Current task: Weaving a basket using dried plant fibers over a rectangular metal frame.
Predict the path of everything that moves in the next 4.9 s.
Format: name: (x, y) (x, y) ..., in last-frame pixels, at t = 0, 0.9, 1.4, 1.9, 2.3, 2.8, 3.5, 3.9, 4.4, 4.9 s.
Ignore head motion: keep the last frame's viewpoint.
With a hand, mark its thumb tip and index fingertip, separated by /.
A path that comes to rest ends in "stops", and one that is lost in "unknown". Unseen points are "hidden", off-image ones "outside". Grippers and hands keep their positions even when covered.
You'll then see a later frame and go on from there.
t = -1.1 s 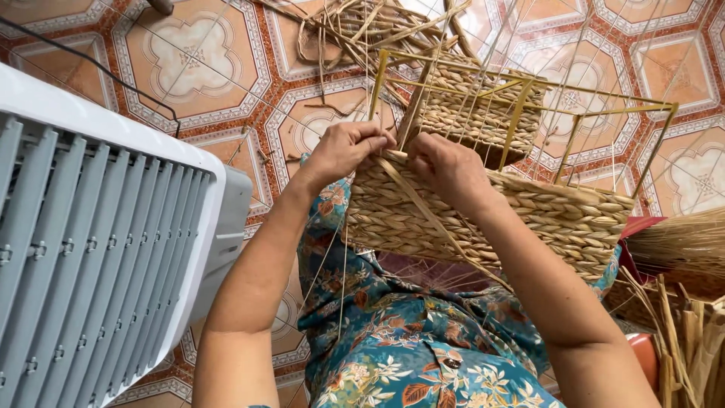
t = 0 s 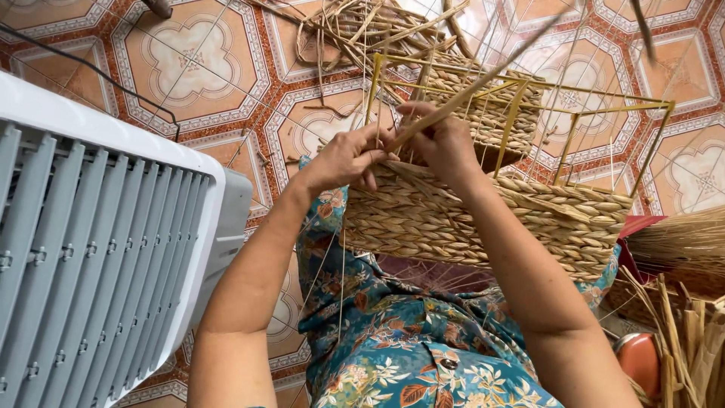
long dried fiber strand: (470, 91) (508, 178) (469, 91) (450, 176) (450, 178) (489, 175) (506, 161) (491, 113) (504, 189) (496, 183)
dried fiber strand: (521, 198) (531, 212) (526, 214) (419, 195) (444, 193) (414, 184) hidden hidden (443, 218) (434, 199)
left hand: (385, 153)/(388, 149) (392, 159)/(391, 163) (383, 148)/(386, 148) (397, 149)/(401, 158) (372, 124)/(377, 128) (393, 142)/(391, 136) (406, 162)/(403, 162) (397, 155)/(401, 147) (401, 162)/(408, 160) (398, 131)/(397, 126)
right hand: (411, 137)/(401, 117) (460, 165)/(454, 154) (455, 124)/(446, 125) (462, 178)/(471, 165) (482, 197)/(500, 196) (409, 201)/(431, 178) (418, 160)/(421, 142) (421, 148)/(407, 136) (439, 169)/(439, 156) (442, 179)/(446, 173)

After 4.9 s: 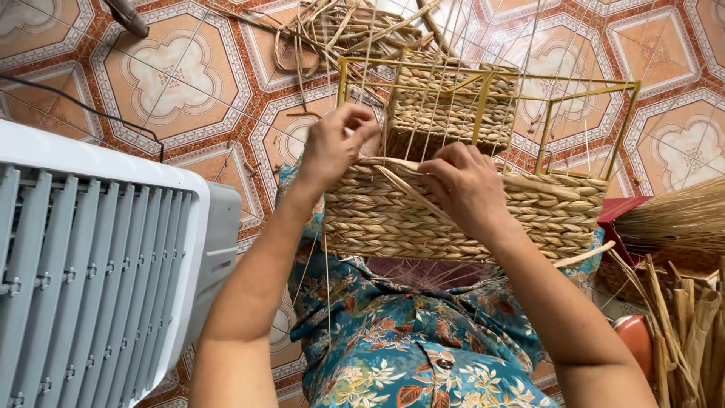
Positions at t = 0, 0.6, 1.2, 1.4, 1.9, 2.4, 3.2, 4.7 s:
long dried fiber strand: (476, 177) (514, 144) (467, 70) (446, 167) (470, 186) (458, 182) (475, 175) (471, 100)
dried fiber strand: (417, 197) (438, 199) (441, 198) (455, 206) (463, 210) (457, 207) hidden (434, 182)
left hand: (377, 132)/(376, 127) (407, 164)/(407, 164) (391, 154)/(394, 152) (399, 161)/(403, 163) (406, 136)/(403, 141) (403, 144)/(404, 143) (420, 165)/(423, 166) (418, 151)/(416, 155)
right hand: (423, 177)/(426, 170) (445, 144)/(445, 134) (461, 136)/(449, 137) (448, 149)/(439, 135) (493, 183)/(498, 181) (471, 189)/(479, 187) (433, 164)/(436, 159) (466, 146)/(461, 147)

